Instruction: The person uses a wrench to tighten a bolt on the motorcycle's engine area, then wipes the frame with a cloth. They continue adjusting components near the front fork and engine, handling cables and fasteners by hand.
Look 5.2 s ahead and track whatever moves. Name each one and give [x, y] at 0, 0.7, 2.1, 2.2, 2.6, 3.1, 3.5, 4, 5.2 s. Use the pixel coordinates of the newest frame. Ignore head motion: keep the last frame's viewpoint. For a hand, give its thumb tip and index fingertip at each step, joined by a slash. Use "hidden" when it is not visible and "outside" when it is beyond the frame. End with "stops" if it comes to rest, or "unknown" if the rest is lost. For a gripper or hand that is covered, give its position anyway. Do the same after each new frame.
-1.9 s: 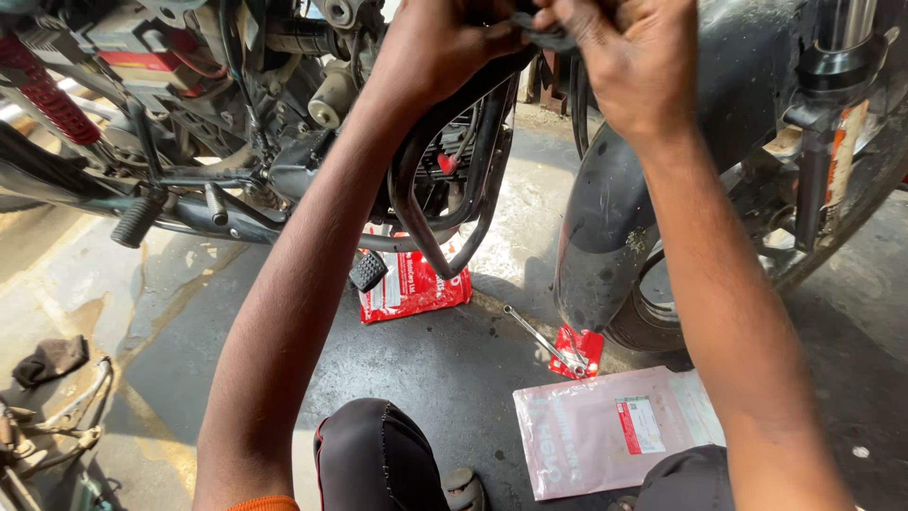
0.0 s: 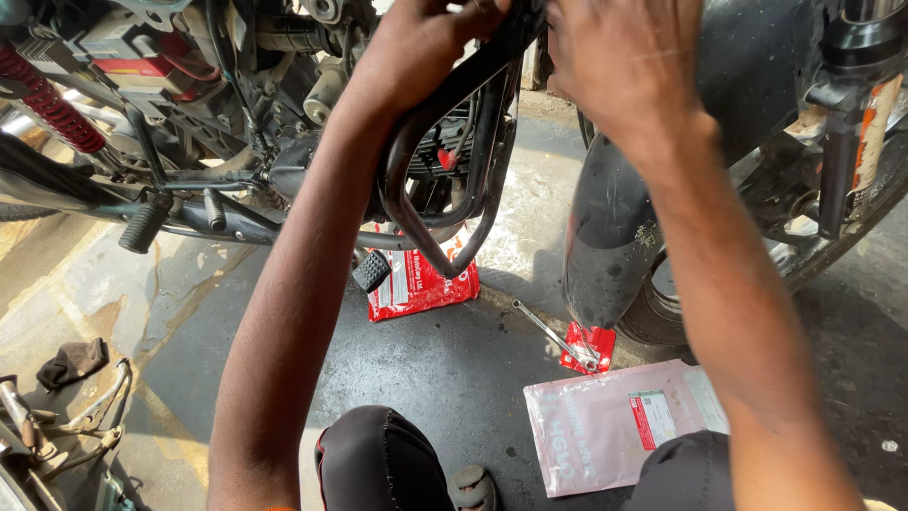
black tank cover strap: [528, 17] [533, 71] hidden hidden hidden hidden hidden hidden hidden
left hand: [505, 11]/[508, 3] [504, 71]/[507, 85] [22, 214]/[122, 215] unknown
right hand: [562, 36]/outside [586, 112]/[554, 100] unknown

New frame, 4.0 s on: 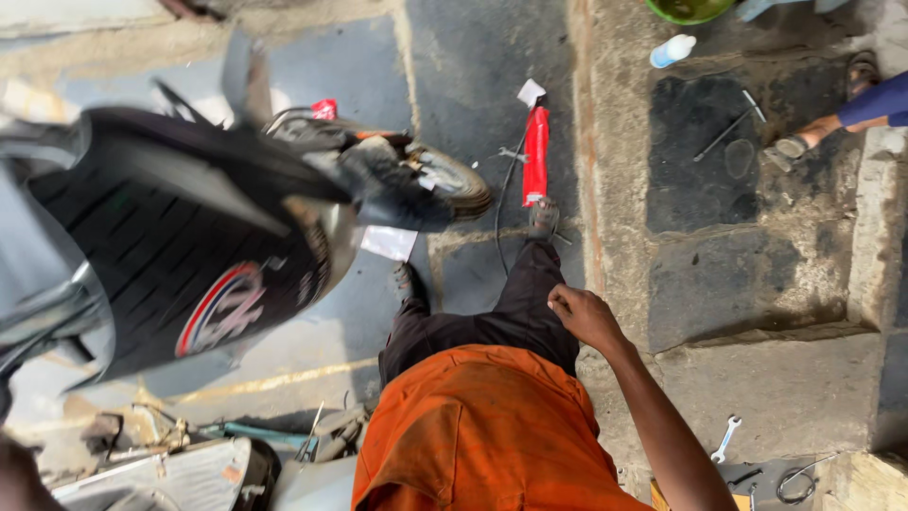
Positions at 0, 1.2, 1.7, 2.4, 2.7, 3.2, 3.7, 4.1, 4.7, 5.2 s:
motorcycle handlebar: [43, 309] outside outside outside outside outside outside hidden hidden hidden
left hand: [67, 425]/[30, 412] [489, 146]/[482, 141] [369, 72]/[360, 80] [284, 24]/[278, 40] [219, 77]/[212, 97] [191, 148]/[195, 171] [222, 110]/[221, 122] [237, 119]/[235, 125] [217, 156]/[223, 146] [209, 164]/[223, 152]
right hand: [550, 302]/[554, 303] [591, 50]/[589, 47] outside outside outside outside outside [128, 104]/[128, 116] [186, 178]/[175, 177] [178, 174]/[169, 170]

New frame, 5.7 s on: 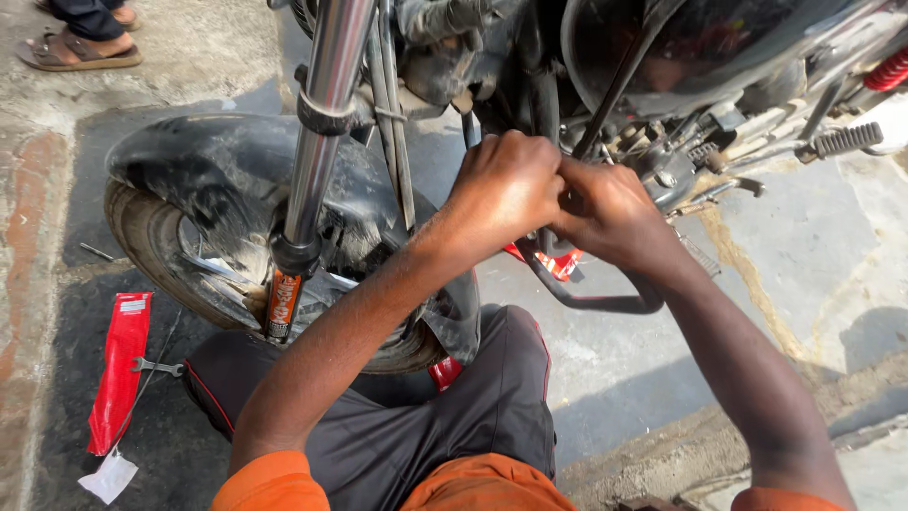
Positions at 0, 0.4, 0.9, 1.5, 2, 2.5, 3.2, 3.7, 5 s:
black tank cover strap: [589, 139] [601, 127] [605, 120] [594, 144] [585, 178] [584, 179] [582, 170] [588, 139] [584, 150]
left hand: [559, 186]/[547, 175] [597, 159]/[598, 113] [597, 139]/[583, 133] [563, 159]/[564, 155] [561, 240]/[560, 206] [544, 225]/[549, 241] [545, 227]/[538, 239] [533, 168]/[533, 169] [558, 172]/[551, 158]
right hand: [548, 205]/[557, 185] [588, 170]/[580, 183] [585, 186]/[588, 204] [607, 159]/[605, 179] [572, 226]/[569, 222] [601, 219]/[588, 237] [594, 236]/[604, 223] [551, 206]/[566, 190] [577, 188]/[561, 182]

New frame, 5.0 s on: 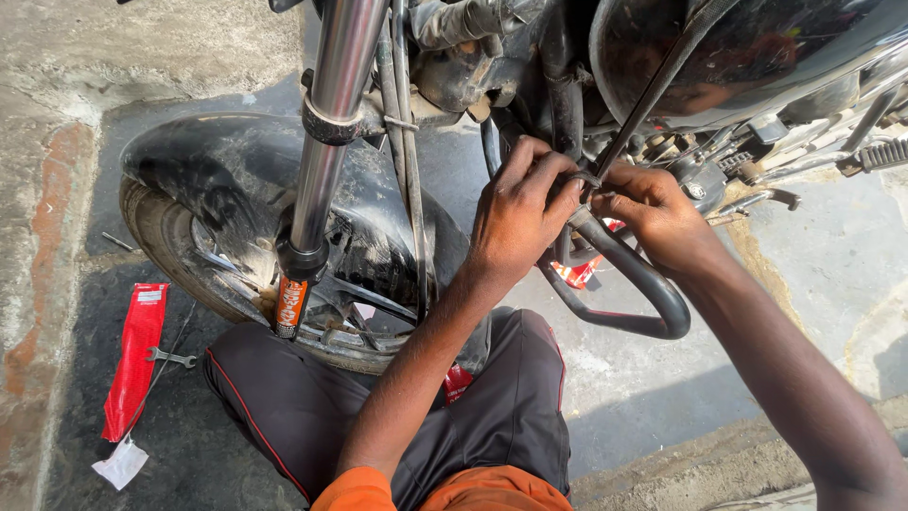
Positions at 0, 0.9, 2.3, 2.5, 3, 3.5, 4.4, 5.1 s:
black tank cover strap: [607, 160] [606, 164] [610, 205] [605, 186] [603, 164] [603, 168] [615, 191] [612, 161]
left hand: [579, 185]/[572, 169] [588, 191]/[581, 184] [581, 235]/[580, 229] [579, 234]/[578, 229] [535, 219]/[541, 216] [534, 235]/[539, 236] [574, 256]/[575, 237] [597, 219]/[595, 191]
right hand: [599, 200]/[581, 193] [621, 211]/[629, 183] [573, 247]/[567, 237] [587, 256]/[576, 247] [611, 250]/[603, 230] [617, 206]/[609, 198] [576, 239]/[583, 243] [630, 214]/[629, 202]

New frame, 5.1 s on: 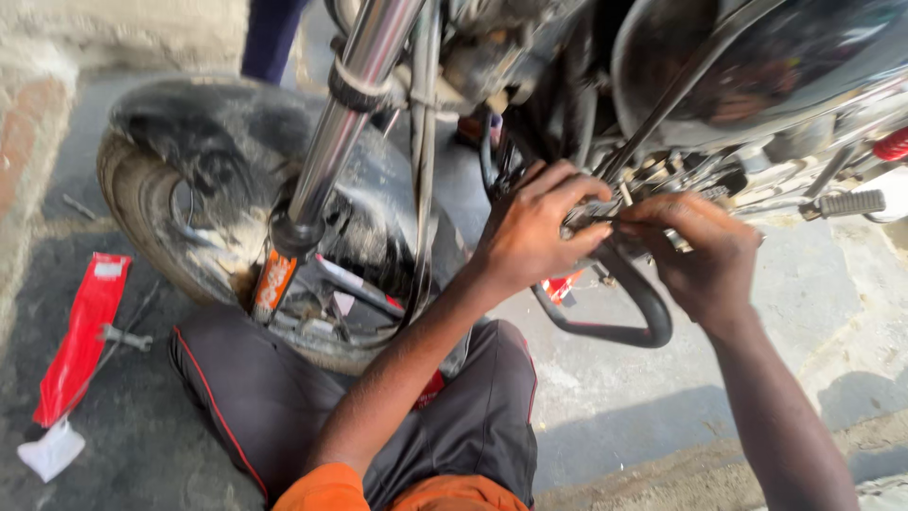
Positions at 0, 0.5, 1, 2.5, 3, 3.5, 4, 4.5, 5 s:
black tank cover strap: [614, 170] [604, 159] [593, 153] [593, 147] [591, 156] [593, 144] [591, 147] [590, 158] [594, 174]
left hand: [595, 224]/[596, 197] [583, 199]/[579, 177] [576, 192]/[576, 169] [557, 193]/[557, 192] [563, 197]/[560, 192] [558, 196]/[557, 191] [565, 192]/[564, 192] [567, 195]/[566, 195] [572, 196]/[570, 196]
right hand: [626, 223]/[627, 210] [603, 189]/[600, 187] [587, 182]/[585, 178] [565, 212]/[593, 201] [575, 222]/[598, 206] [577, 212]/[596, 202] outside [574, 268]/[593, 240] [581, 271]/[596, 235]

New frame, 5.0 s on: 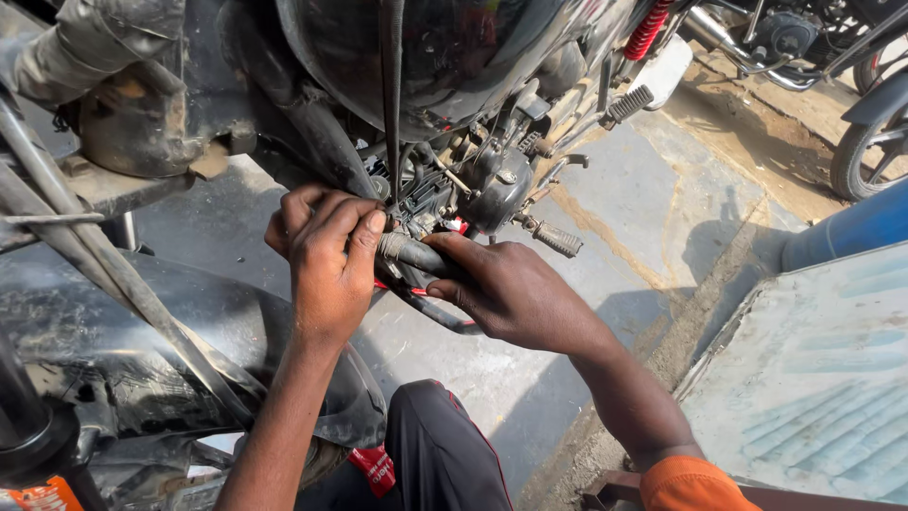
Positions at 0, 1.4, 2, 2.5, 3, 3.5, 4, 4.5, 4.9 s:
black tank cover strap: [393, 185] [389, 166] [388, 159] [393, 163] [388, 165] [386, 163] [383, 160] [380, 159] [392, 166]
right hand: [428, 293]/[426, 246] [460, 253]/[465, 239] outside outside unknown

